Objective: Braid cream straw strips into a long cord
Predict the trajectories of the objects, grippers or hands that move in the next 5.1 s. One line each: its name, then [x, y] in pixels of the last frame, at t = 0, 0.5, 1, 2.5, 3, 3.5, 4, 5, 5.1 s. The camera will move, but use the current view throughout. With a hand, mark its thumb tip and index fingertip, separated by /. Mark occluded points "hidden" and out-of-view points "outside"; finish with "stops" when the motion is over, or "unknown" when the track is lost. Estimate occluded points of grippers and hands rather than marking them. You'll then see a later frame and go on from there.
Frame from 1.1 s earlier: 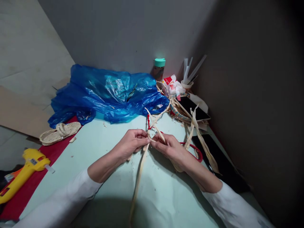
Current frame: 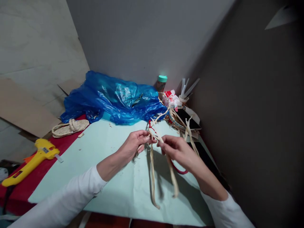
cream straw braid with loose ends: [152, 134] [149, 135] [148, 136] [146, 138] [147, 139] [147, 140] [153, 139] [149, 141] [149, 142]
left hand: [153, 138]/[153, 136] [152, 138]/[152, 139] [151, 139]/[150, 138] [143, 142]/[143, 149] [146, 142]/[145, 149] [151, 156]/[153, 152] [156, 142]/[155, 143] [149, 145]/[148, 149] [149, 145]/[149, 148]
right hand: [160, 142]/[163, 151] [146, 157]/[151, 168] [149, 138]/[149, 145] [147, 139]/[148, 150] [149, 140]/[146, 148] [151, 145]/[150, 148] [151, 141]/[154, 148] [156, 150]/[154, 151] [155, 153]/[152, 152]

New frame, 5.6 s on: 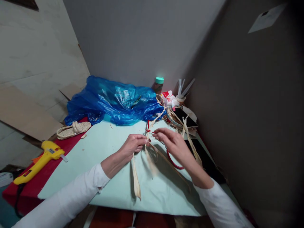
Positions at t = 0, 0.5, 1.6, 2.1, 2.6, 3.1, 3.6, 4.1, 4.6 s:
cream straw braid with loose ends: [147, 137] [148, 140] [150, 141] [150, 141] [150, 143] [148, 140] [147, 141] [147, 144] [150, 145]
left hand: [150, 142]/[150, 143] [147, 143]/[148, 149] [152, 148]/[150, 153] [153, 143]/[153, 145] [151, 147]/[150, 152] [151, 145]/[149, 146] [152, 148]/[152, 148] [145, 145]/[144, 150] [150, 158]/[156, 160]
right hand: [157, 137]/[153, 138] [147, 143]/[150, 148] [150, 143]/[152, 149] [148, 144]/[148, 143] [155, 149]/[155, 152] [150, 147]/[153, 151] [148, 143]/[151, 153] [148, 145]/[149, 154] [151, 147]/[149, 150]

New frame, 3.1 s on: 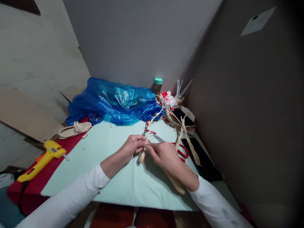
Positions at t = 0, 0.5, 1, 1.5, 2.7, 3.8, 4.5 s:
cream straw braid with loose ends: [147, 139] [146, 140] [146, 142] [149, 143] [148, 143] [148, 145] [150, 146]
left hand: [150, 143]/[148, 144] [151, 146]/[150, 146] [144, 144]/[143, 148] [149, 156]/[154, 157] [150, 146]/[150, 150] [146, 147]/[145, 150] [148, 151]/[148, 155]

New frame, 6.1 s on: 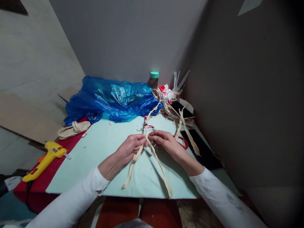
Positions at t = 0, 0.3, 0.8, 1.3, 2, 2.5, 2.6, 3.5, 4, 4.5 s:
cream straw braid with loose ends: [146, 136] [146, 136] [146, 137] [145, 137] [144, 134] stops
red-handled scissors: [177, 141] [177, 141] [177, 141] [177, 141] [169, 140] [166, 134] [168, 133] [158, 151] stops
left hand: [149, 141]/[150, 143] [149, 140]/[153, 135] [150, 143]/[153, 137] [148, 143]/[146, 144] [147, 139]/[146, 140] [148, 138]/[146, 142] [148, 139]/[147, 140] [145, 137]/[145, 135] [146, 136]/[145, 134] [148, 136]/[147, 138]
right hand: [152, 137]/[148, 138] [147, 142]/[143, 141] [147, 142]/[147, 145] [152, 141]/[151, 143] [178, 141]/[176, 142] [169, 139]/[169, 132] [169, 137]/[169, 128] [155, 152]/[154, 148] [154, 154]/[155, 151] [155, 151]/[153, 150]

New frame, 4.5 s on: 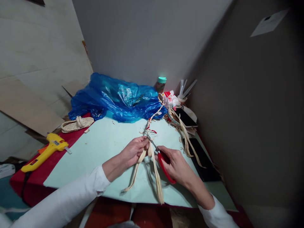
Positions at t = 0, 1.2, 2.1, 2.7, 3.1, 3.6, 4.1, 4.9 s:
cream straw braid with loose ends: [146, 136] [147, 138] [148, 139] [146, 142] stops
red-handled scissors: [161, 158] [165, 143] stops
loose cream straw strip: [189, 142] [182, 124] [196, 143] [174, 165] [168, 176] [170, 177] [177, 166] [183, 158]
left hand: [152, 140]/[150, 142] [152, 144]/[148, 150] [150, 145]/[147, 147] [148, 148]/[147, 148] [149, 148]/[148, 151] [150, 148]/[148, 153] [151, 148]/[149, 152] [149, 150]/[149, 155]
right hand: [158, 156]/[155, 155] [180, 132]/[178, 129] [196, 124]/[192, 121] [160, 129]/[156, 139] [147, 146]/[149, 152] [149, 147]/[152, 151] [164, 135]/[161, 141] [148, 145]/[150, 154]

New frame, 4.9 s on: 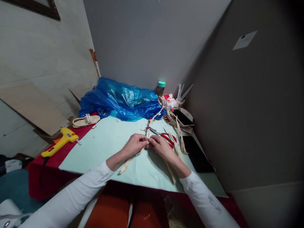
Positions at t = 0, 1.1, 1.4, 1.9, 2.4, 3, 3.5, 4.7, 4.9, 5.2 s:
loose cream straw strip: [175, 145] [175, 145] [175, 145] [175, 145] [175, 145] [175, 145] [175, 145] [179, 132] [180, 135] [180, 135]
left hand: [149, 142]/[149, 147] [151, 139]/[150, 141] [149, 142]/[148, 144] [147, 142]/[148, 143] [150, 145]/[148, 140] [148, 155]/[151, 157] [152, 142]/[151, 143] [148, 142]/[149, 143] stops
right hand: [148, 138]/[150, 146] [150, 140]/[151, 145] [150, 143]/[149, 145] [146, 150]/[146, 149] [147, 140]/[147, 147] [148, 142]/[148, 148] [149, 140]/[150, 147] [161, 137]/[161, 142] [154, 145]/[156, 151] [154, 148]/[154, 151]

